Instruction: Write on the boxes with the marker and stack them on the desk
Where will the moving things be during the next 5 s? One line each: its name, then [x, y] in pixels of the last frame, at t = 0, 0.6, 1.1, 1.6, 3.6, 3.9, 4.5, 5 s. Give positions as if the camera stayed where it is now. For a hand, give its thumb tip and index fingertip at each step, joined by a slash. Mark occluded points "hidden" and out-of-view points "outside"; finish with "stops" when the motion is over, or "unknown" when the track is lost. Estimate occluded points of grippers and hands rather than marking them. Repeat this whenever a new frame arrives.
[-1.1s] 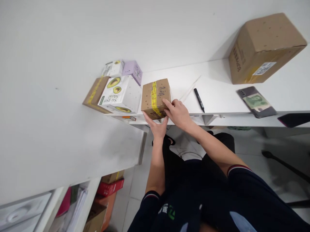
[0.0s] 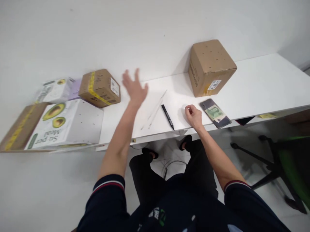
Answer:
large BOPP cardboard box: [211, 68] [207, 68] [196, 67] [126, 97] [128, 135] [128, 133] [112, 136] [129, 122]
left hand: [149, 82]/[138, 71] [226, 75]/[223, 62] [181, 63]/[174, 64] [103, 127]/[91, 115] unknown
right hand: [186, 109]/[185, 110] [188, 110]/[188, 112] [189, 109]/[187, 110] [189, 109]/[188, 110] [154, 145]/[156, 125] [153, 143]/[156, 122] [154, 143]/[151, 141] [155, 145]/[164, 131]

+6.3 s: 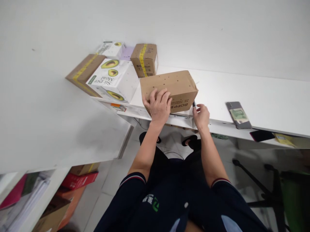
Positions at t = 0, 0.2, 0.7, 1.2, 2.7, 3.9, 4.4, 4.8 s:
black marker: [194, 104] [194, 103] [220, 86] [168, 65] [197, 95] [189, 109] stops
smartphone with banknote in case: [238, 115] [238, 115] [238, 115] [238, 115] [238, 115] [234, 114] [202, 135] [184, 124]
right hand: [191, 107]/[194, 107] [193, 107]/[197, 107] [221, 83]/[218, 88] [178, 76]/[179, 79] [200, 91]/[197, 86] [227, 117]/[243, 109] [212, 133]/[197, 130] [197, 120]/[173, 123]

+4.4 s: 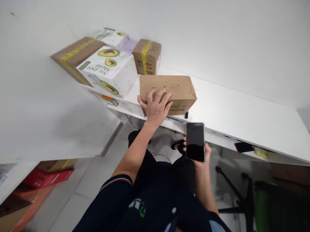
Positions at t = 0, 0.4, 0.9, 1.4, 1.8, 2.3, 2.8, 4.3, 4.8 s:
large BOPP cardboard box: [168, 95] [168, 93] [168, 92] [168, 92] [168, 92] [167, 92] [168, 95] [202, 77] [218, 78]
smartphone with banknote in case: [195, 142] [181, 130] [172, 121] [174, 116] [174, 114] [179, 117] [223, 117] [219, 121] [219, 121]
left hand: [171, 102]/[170, 95] [171, 101]/[170, 95] [168, 104]/[170, 95] [165, 103]/[169, 95] [166, 103]/[169, 94] [168, 102]/[170, 94] [169, 103]/[171, 95] [189, 76]/[188, 62] [192, 88]/[193, 89]
right hand: [205, 142]/[191, 137] [194, 127]/[170, 127] [187, 114]/[162, 117] [188, 109]/[164, 108] [188, 107]/[164, 108] [192, 110]/[170, 110] [217, 120]/[227, 117] [215, 85]/[220, 76] [220, 92]/[226, 90]

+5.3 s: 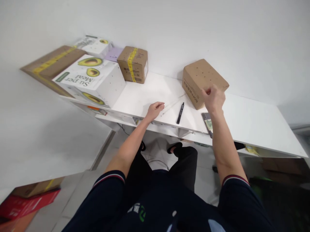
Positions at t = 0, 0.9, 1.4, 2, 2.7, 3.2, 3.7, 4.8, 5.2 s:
small cardboard box with yellow tape: [133, 64] [133, 64] [133, 64] [147, 69] [161, 101] [163, 105] [158, 105] [161, 108] [162, 110]
large BOPP cardboard box: [204, 82] [213, 84] [219, 85] stops
black marker: [180, 113] [180, 113] [180, 113] [180, 113] [182, 114] [185, 108] [187, 117] stops
left hand: [164, 105]/[164, 105] [164, 108]/[166, 108] [151, 85]/[146, 77] [155, 74]/[146, 62] [162, 118]/[158, 101] [158, 114]/[155, 97] unknown
right hand: [203, 91]/[207, 92] [203, 85]/[204, 77] unknown

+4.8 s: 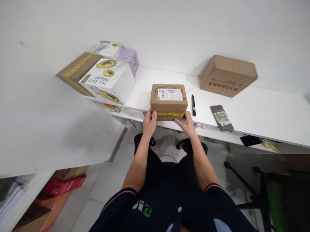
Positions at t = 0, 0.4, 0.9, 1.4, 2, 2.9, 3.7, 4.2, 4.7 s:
small cardboard box with yellow tape: [169, 101] [169, 102] [165, 97] [168, 100] [172, 98] stops
black marker: [193, 105] [193, 105] [193, 105] [193, 105] [193, 105] [191, 104] [199, 91] [182, 85] [182, 85]
left hand: [155, 111]/[155, 108] [154, 111]/[152, 105] [163, 113]/[159, 102] [159, 113]/[153, 103] [167, 113]/[158, 98] [172, 106]/[169, 95] [169, 106]/[169, 99] stops
right hand: [174, 119]/[178, 110] [181, 116]/[183, 105] [182, 115]/[178, 114] [178, 118]/[177, 121] [178, 118]/[182, 109] [191, 105]/[196, 98] [202, 85]/[198, 85] [181, 85]/[181, 89] [179, 86]/[180, 91]

